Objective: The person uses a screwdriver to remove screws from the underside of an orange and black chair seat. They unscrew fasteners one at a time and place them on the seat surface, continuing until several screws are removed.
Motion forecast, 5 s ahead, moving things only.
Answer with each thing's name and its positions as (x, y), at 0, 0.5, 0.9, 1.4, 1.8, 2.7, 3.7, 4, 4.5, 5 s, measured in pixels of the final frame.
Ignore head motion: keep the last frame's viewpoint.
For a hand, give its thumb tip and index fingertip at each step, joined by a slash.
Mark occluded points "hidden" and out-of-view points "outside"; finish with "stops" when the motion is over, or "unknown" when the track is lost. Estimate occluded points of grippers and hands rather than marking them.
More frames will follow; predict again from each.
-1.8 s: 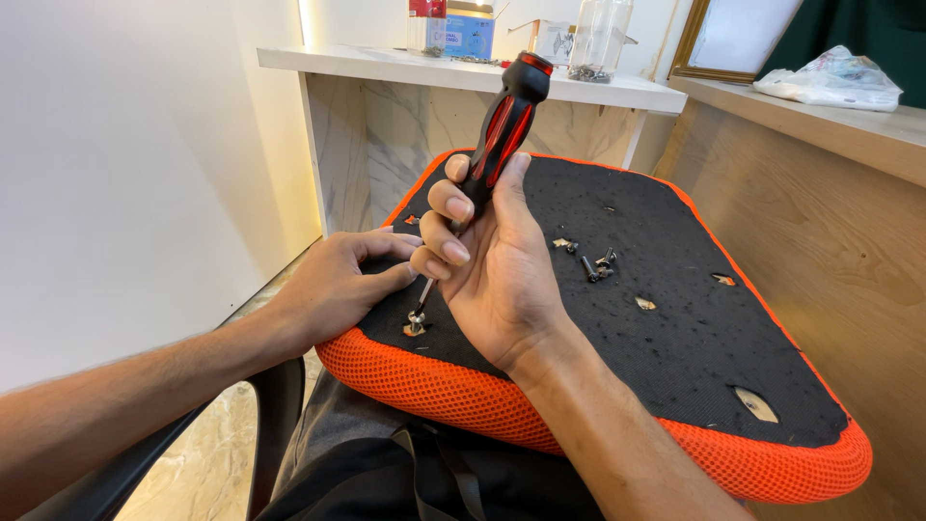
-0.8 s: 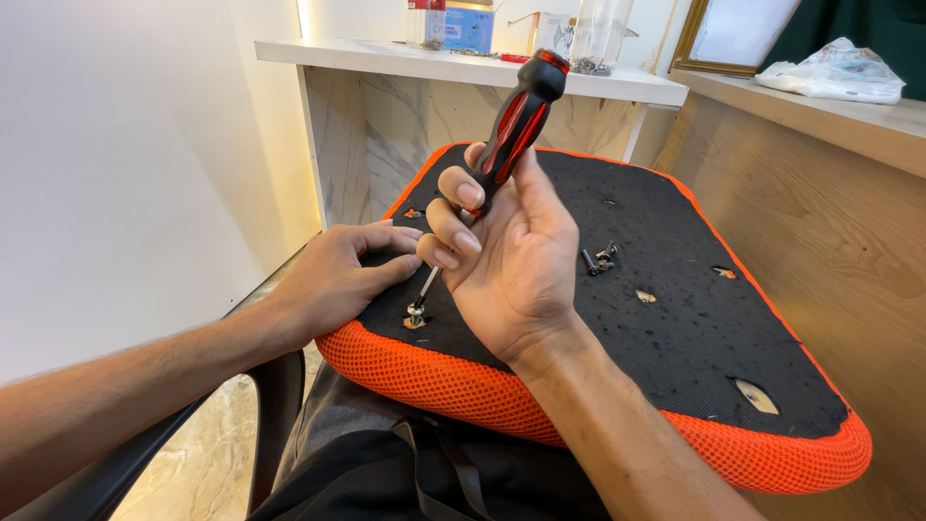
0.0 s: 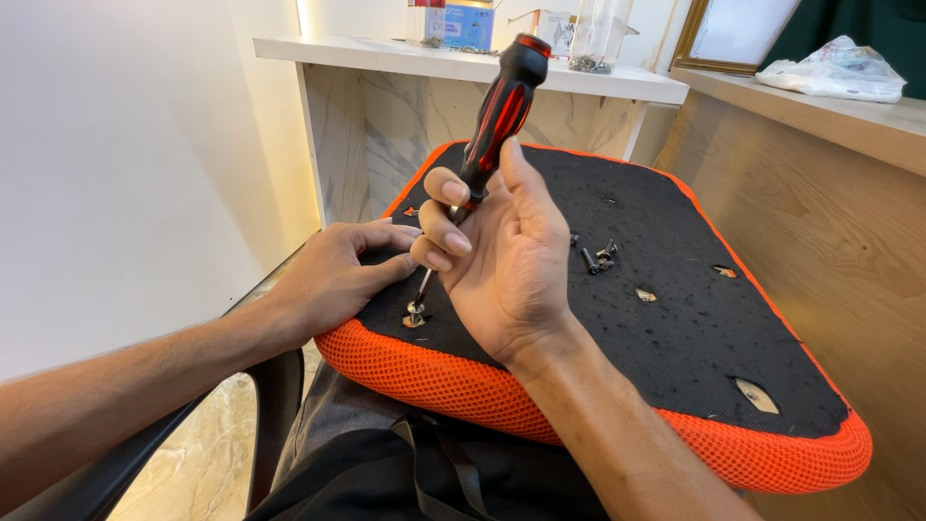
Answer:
red and black screwdriver: (480, 162) (482, 165) (481, 175) (506, 174) (490, 162) (489, 167) (469, 155) (470, 156) (479, 160) (492, 166)
right hand: (520, 144)/(471, 161) (521, 147)/(477, 168) (529, 148)/(474, 169) (549, 148)/(497, 127) (520, 145)/(472, 114) (528, 147)/(470, 118) (490, 150)/(440, 110) (500, 145)/(462, 176) (518, 138)/(450, 160) (545, 133)/(465, 150)

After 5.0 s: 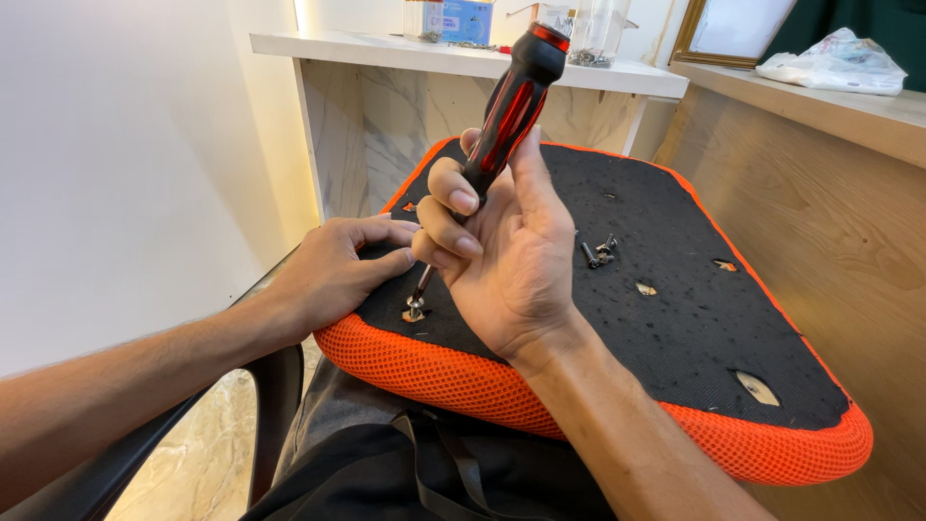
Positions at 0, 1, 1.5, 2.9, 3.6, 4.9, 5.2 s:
right hand: (542, 120)/(460, 138) (530, 125)/(468, 144) (533, 133)/(470, 146) (538, 139)/(482, 164) (532, 132)/(452, 136) (547, 140)/(480, 119) (553, 144)/(488, 124)

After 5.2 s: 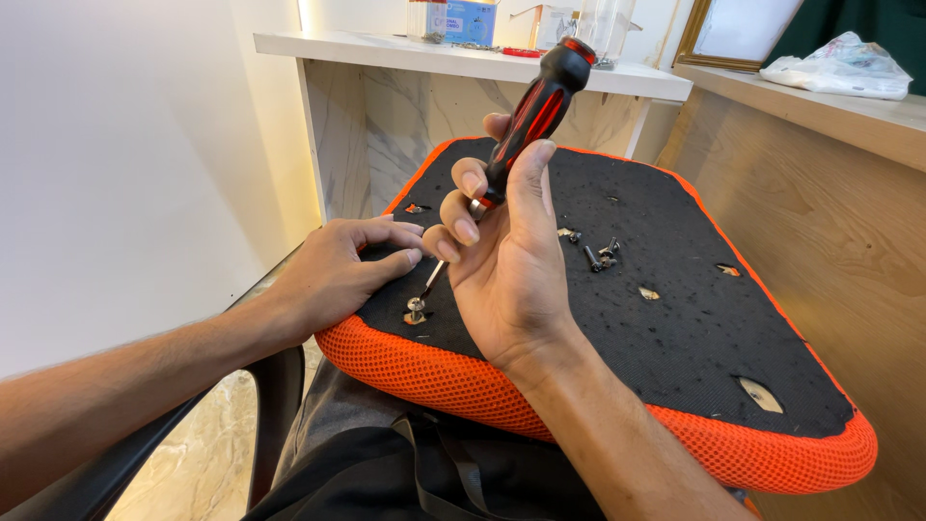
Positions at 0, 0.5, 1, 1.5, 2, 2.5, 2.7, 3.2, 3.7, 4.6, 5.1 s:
red and black screwdriver: (505, 159) (517, 165) (498, 158) (441, 130) (459, 145) (459, 147) (454, 143) (463, 146) stops
right hand: (553, 148)/(489, 127) (566, 152)/(507, 130) (546, 143)/(483, 122) (434, 123)/(419, 114) (495, 109)/(443, 136) (498, 118)/(437, 141) (492, 124)/(425, 131) (513, 120)/(430, 148) (517, 123)/(445, 149) (510, 128)/(443, 147) (515, 122)/(453, 146)

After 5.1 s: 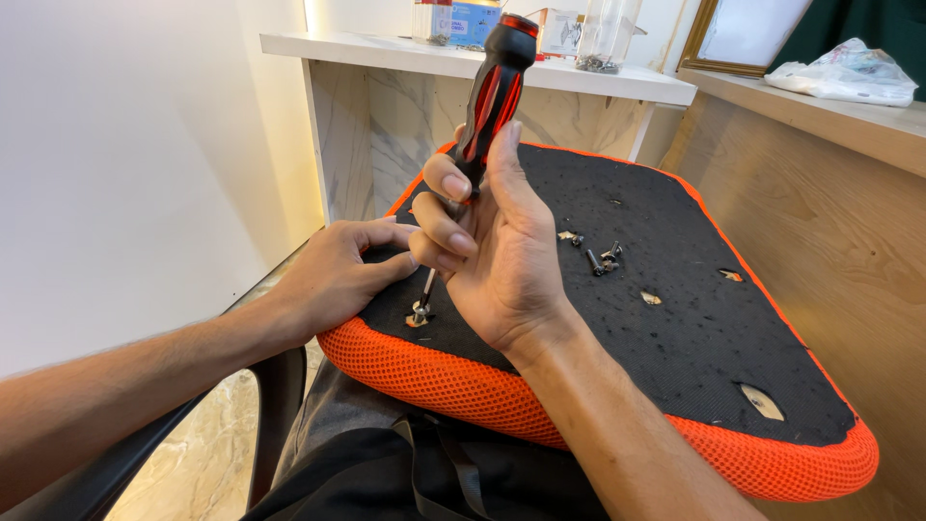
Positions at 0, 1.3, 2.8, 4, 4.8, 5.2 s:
red and black screwdriver: (476, 149) (482, 151) (557, 207) (686, 255) (768, 267) (764, 284)
orange and black chair seat: (605, 305) (605, 307) (596, 302) (596, 302) (564, 279) (550, 275)
silver screw: (421, 311) (421, 311) (426, 284) hidden (515, 236) (515, 236)
left hand: (410, 261)/(430, 253) (415, 262)/(425, 263) (434, 304)/(448, 298) (522, 245)/(518, 227) (438, 206)/(392, 232) (411, 222)/(366, 266)
right hand: (522, 124)/(460, 148) (528, 119)/(454, 143) (600, 169)/(548, 176) (660, 219)/(654, 240) (732, 223)/(714, 256) (722, 251)/(726, 287)

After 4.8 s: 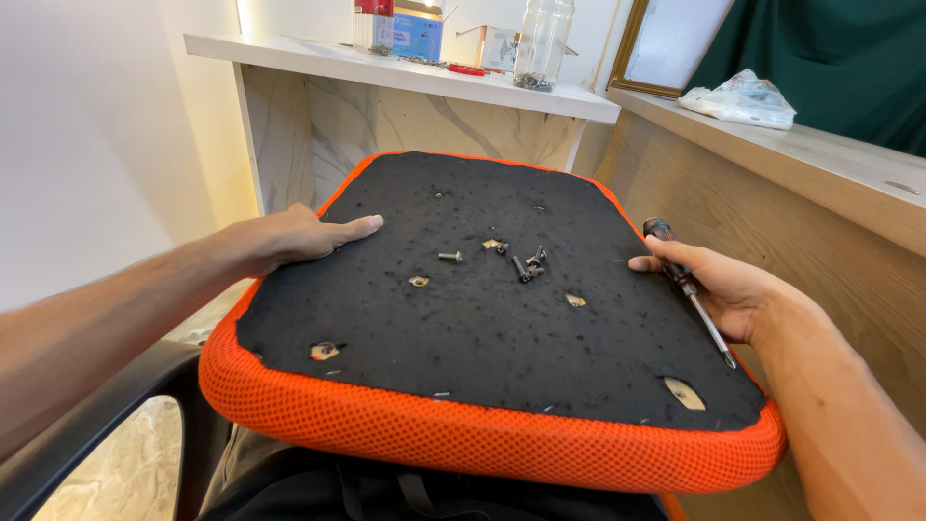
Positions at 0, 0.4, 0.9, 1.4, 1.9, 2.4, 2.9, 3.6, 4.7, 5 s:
red and black screwdriver: (683, 281) (680, 297) (630, 226) (449, 99) (376, 139) (371, 136) (362, 133) (355, 136) (354, 156) (314, 137)
orange and black chair seat: (489, 304) (473, 302) (456, 312) (472, 324) (483, 332) (477, 330) (475, 329) (474, 330) (465, 330) (462, 324)
left hand: (376, 224)/(330, 250) (346, 242)/(301, 287) (360, 245)/(326, 216) (306, 243)/(287, 200) (325, 253)/(344, 223) (319, 230)/(342, 248) (312, 241)/(341, 260) (319, 238)/(345, 246) (339, 234)/(343, 255) (336, 218)/(342, 248)
right hand: (652, 240)/(637, 271) (644, 266)/(648, 299) (584, 218)/(610, 234) (440, 53)/(436, 95) (357, 93)/(379, 113) (353, 112)/(368, 124) (340, 109)/(353, 119) (335, 110)/(344, 132) (398, 49)/(348, 117) (310, 29)/(301, 113)

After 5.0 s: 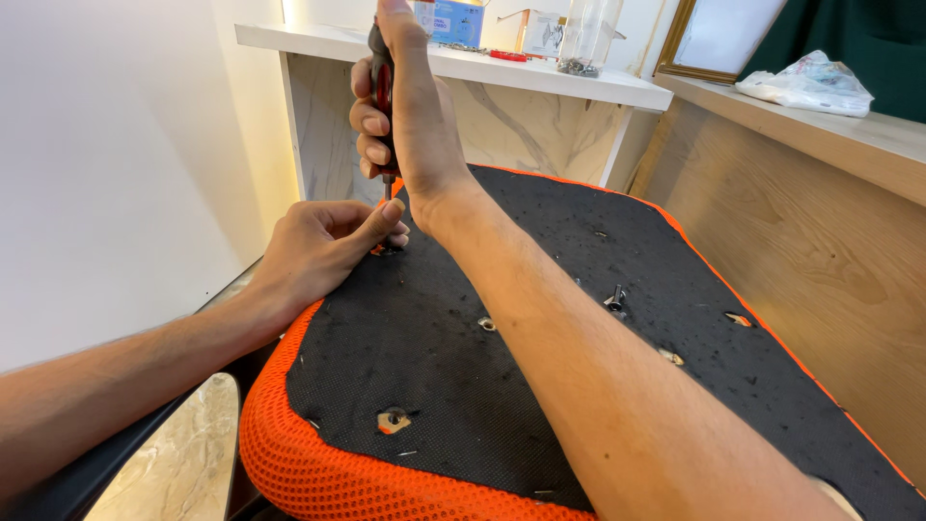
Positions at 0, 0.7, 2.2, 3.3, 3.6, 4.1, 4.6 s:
red and black screwdriver: (385, 123) (359, 90) (397, 112) (401, 123) (404, 123) (396, 120) (397, 119)
left hand: (397, 208)/(398, 239) (328, 163)/(384, 219) (339, 172)/(384, 224) stops
right hand: (392, 4)/(370, 97) outside/(350, 69) outside/(380, 87) (416, 23)/(392, 64) (434, 19)/(384, 68) (439, 38)/(369, 68) (437, 34)/(373, 65)

